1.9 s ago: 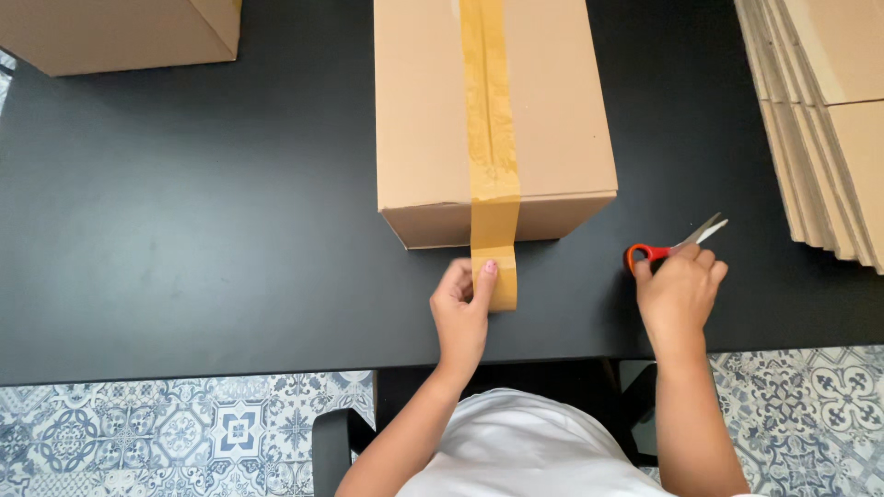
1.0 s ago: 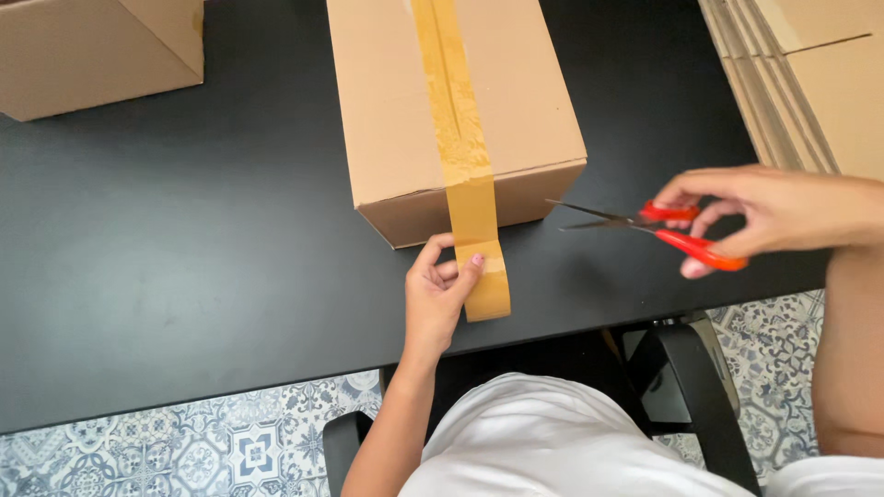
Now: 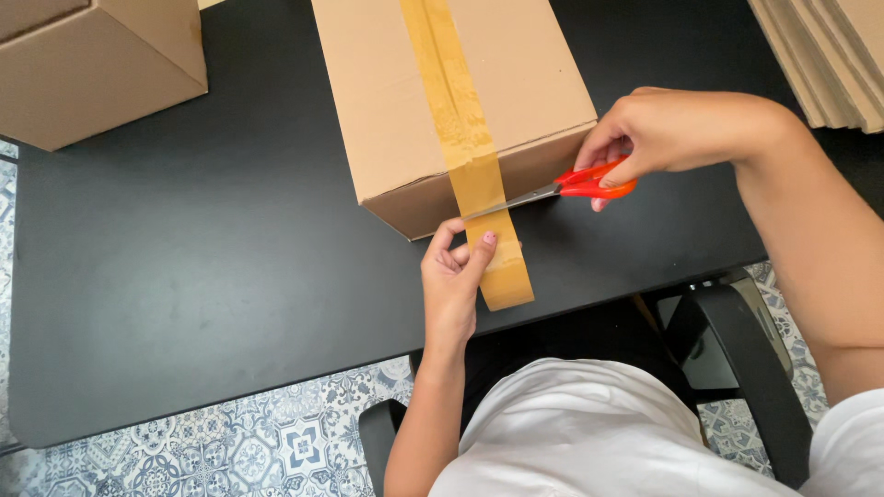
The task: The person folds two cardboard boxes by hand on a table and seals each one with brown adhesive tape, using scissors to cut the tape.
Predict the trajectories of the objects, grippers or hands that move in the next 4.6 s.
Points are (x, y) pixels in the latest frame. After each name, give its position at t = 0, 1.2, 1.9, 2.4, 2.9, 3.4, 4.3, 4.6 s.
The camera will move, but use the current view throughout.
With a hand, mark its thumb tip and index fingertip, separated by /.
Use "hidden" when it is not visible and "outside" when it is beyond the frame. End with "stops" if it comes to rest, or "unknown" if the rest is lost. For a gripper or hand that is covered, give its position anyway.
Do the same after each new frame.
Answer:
roll of brown tape: (504, 273) (629, 184) (642, 179) stops
red-handled scissors: (558, 188) (715, 161) (718, 152) stops
left hand: (489, 235)/(481, 228) (695, 188)/(699, 168) (693, 213)/(719, 158) (469, 216)/(424, 186) (485, 205)/(446, 177) (464, 204)/(429, 191) (467, 196)/(473, 191) (474, 192)/(475, 208)
right hand: (601, 190)/(580, 188) (719, 200)/(759, 176) (742, 149)/(749, 119) (528, 185)/(527, 153) (503, 186)/(507, 161) (486, 189)/(490, 178) (502, 187)/(525, 171) (508, 187)/(532, 196)

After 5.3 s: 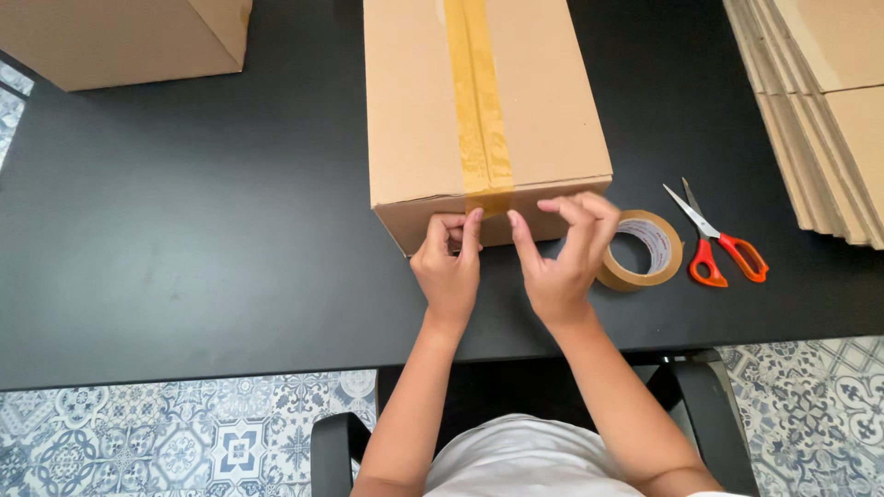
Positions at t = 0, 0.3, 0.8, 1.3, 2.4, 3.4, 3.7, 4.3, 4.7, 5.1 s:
cardboard box: (483, 113) (477, 102) (473, 96) (471, 97) (470, 89) (454, 97) (438, 118) (411, 106) (423, 159) (445, 157)
left hand: (477, 211)/(471, 228) (441, 223)/(431, 243) (463, 181)/(447, 141) (458, 185)/(452, 148) (453, 162)/(461, 149) (397, 198)/(422, 172) (358, 260)/(387, 236) (439, 283)/(446, 240) (518, 303)/(538, 310) (337, 248)/(321, 206)
right hand: (516, 209)/(545, 204) (472, 206)/(500, 139) (466, 200)/(499, 140) (477, 183)/(491, 143) (495, 161)/(487, 149) (591, 170)/(611, 135) (541, 176)/(524, 181) (572, 170)/(596, 122) (468, 235)/(474, 188) (485, 266)/(499, 207)

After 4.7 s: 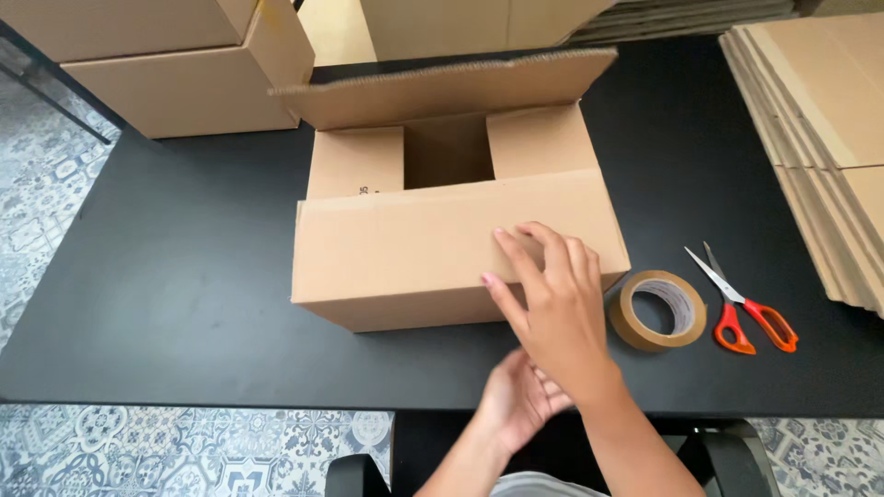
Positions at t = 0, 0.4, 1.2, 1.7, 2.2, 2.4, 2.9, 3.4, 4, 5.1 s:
cardboard box: (453, 207) (474, 215) (517, 221) (510, 236) (507, 233) (514, 232) (505, 233) (512, 235) (529, 236) (528, 231)
roll of brown tape: (658, 311) (658, 311) (658, 311) (658, 311) (696, 298) (810, 231) (747, 146) (718, 89) (526, 161) (477, 179)
left hand: (535, 348)/(554, 356) (376, 277)/(367, 240) (492, 150)/(503, 60) (507, 223)/(518, 189) (510, 226)/(508, 191) (509, 229)/(505, 191) (512, 217)/(493, 199) (495, 209)/(492, 204) (468, 204)/(478, 202) (415, 162)/(420, 173)
right hand: (489, 275)/(497, 234) (504, 305)/(519, 252) (570, 295)/(569, 254) (775, 300)/(762, 319) (702, 312)/(701, 346) (775, 259)/(753, 271) (690, 163)/(672, 155) (705, 98)/(704, 82) (548, 148)/(569, 123) (453, 183)/(472, 140)

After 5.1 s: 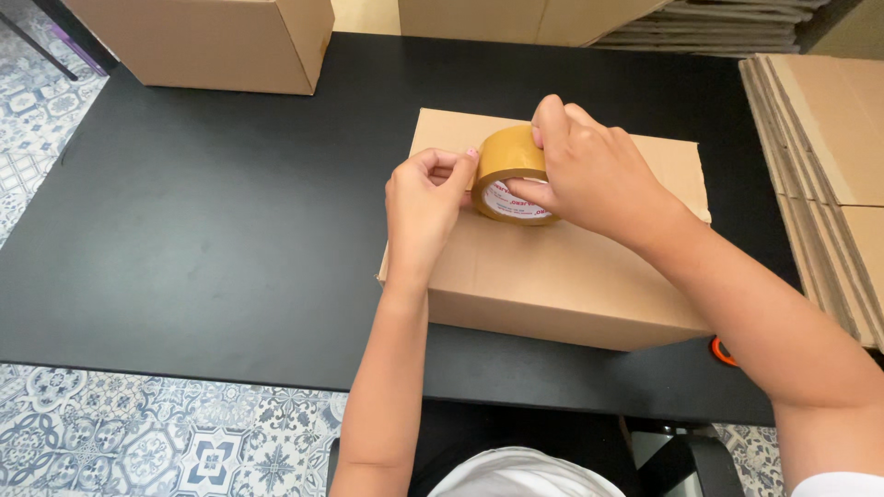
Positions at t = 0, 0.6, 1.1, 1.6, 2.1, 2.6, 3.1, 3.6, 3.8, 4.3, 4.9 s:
cardboard box: (550, 235) (550, 235) (550, 235) (550, 235) (550, 235) (550, 235) (553, 224) (545, 220) (550, 219) (552, 215) (566, 215)
roll of brown tape: (522, 177) (517, 167) (514, 181) (506, 178) (503, 175) (502, 177) (505, 169) (534, 170) (612, 177) (785, 229) (774, 246)
left hand: (479, 155)/(478, 166) (398, 137)/(407, 150) (344, 158)/(353, 169) (338, 180)/(348, 186) (387, 203)/(393, 209) (390, 214)/(385, 189) (408, 211)/(396, 182) (452, 215)/(400, 89) (454, 213)/(404, 92) (455, 215)/(416, 92) (462, 218)/(425, 96)
right hand: (510, 181)/(540, 140) (545, 189)/(533, 129) (543, 192)/(491, 140) (535, 177)/(489, 132) (534, 171)/(493, 130) (539, 178)/(495, 132) (531, 176)/(487, 125) (558, 184)/(521, 114) (639, 195)/(615, 126) (815, 226)/(790, 173) (779, 233)/(765, 192)

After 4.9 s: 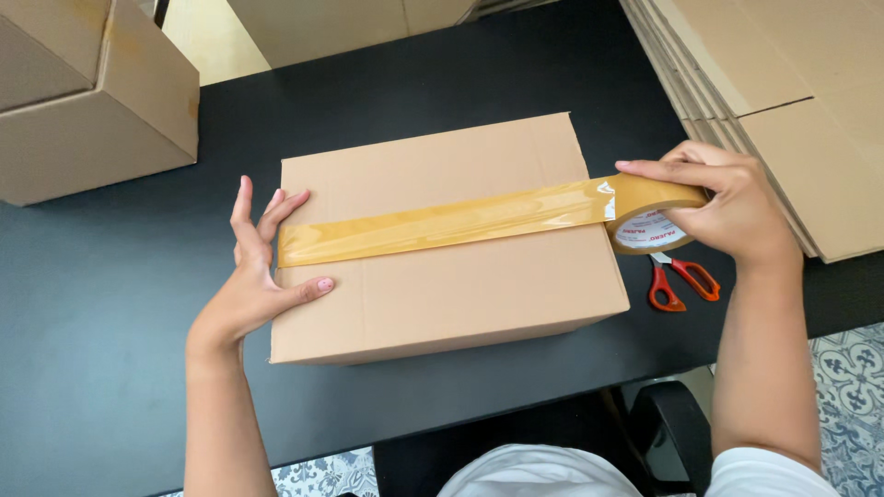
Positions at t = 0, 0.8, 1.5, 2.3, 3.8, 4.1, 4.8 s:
cardboard box: (445, 242) (434, 234) (431, 226) (434, 183) stops
roll of brown tape: (653, 214) (629, 228) (594, 312) (466, 309) (464, 348) (469, 364) (479, 363)
red-handled scissors: (668, 265) (668, 265) (668, 265) (668, 265) (648, 246) (574, 273) (532, 283)
left hand: (333, 284)/(248, 175) (318, 255)/(277, 181) (554, 339)/(536, 231) (457, 328)/(409, 291) (462, 329)/(444, 299) (465, 340)/(443, 302) (473, 339)/(446, 301)
right hand: (657, 196)/(628, 162) (645, 207)/(607, 181) (621, 299)/(601, 261) (454, 343)/(479, 299) (684, 301)/(651, 258) (607, 289)/(594, 287) (571, 284)/(562, 297)

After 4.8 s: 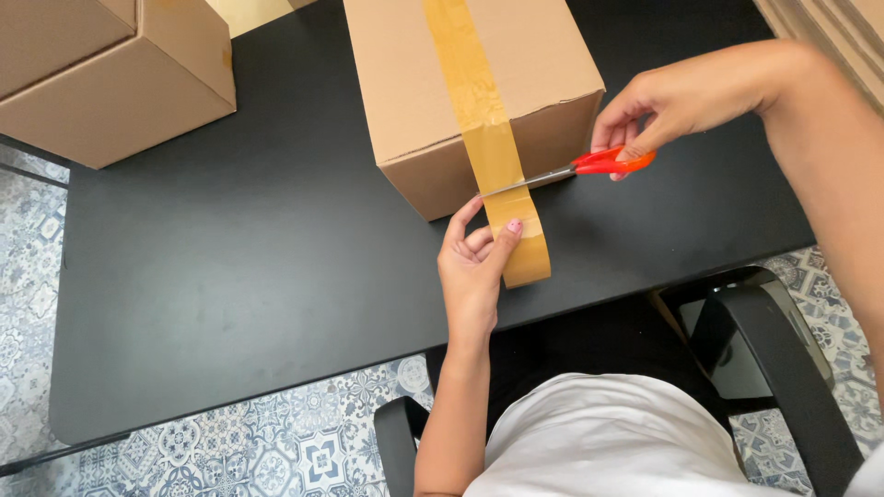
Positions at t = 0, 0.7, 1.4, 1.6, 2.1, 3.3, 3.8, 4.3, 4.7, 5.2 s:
cardboard box: (467, 90) (467, 90) (467, 90) (467, 90) (467, 90) (446, 43) (441, 41) (399, 66) (225, 188) (35, 281)
roll of brown tape: (522, 251) (601, 253) (626, 183) (634, 179) (652, 179) stops
red-handled scissors: (575, 168) (691, 170) (722, 165) (718, 161) (718, 161) (718, 161) (718, 161) (718, 161) (718, 161) hidden
left hand: (514, 223)/(485, 198) (617, 234)/(593, 211) (685, 189)/(702, 149) (660, 183)/(661, 135) (479, 165)/(464, 159) (447, 125)/(437, 97) (470, 128)/(448, 84) (413, 138)/(406, 129) (266, 254)/(240, 262) (144, 326)/(6, 358)
right hand: (618, 161)/(609, 180) (733, 192)/(709, 186) (721, 204)/(753, 184) (690, 126)/(682, 113) (500, 151)/(508, 141) (462, 115)/(492, 73) (470, 137)/(480, 75) (494, 127)/(511, 86) (326, 261)/(335, 171) (179, 330)/(133, 259)

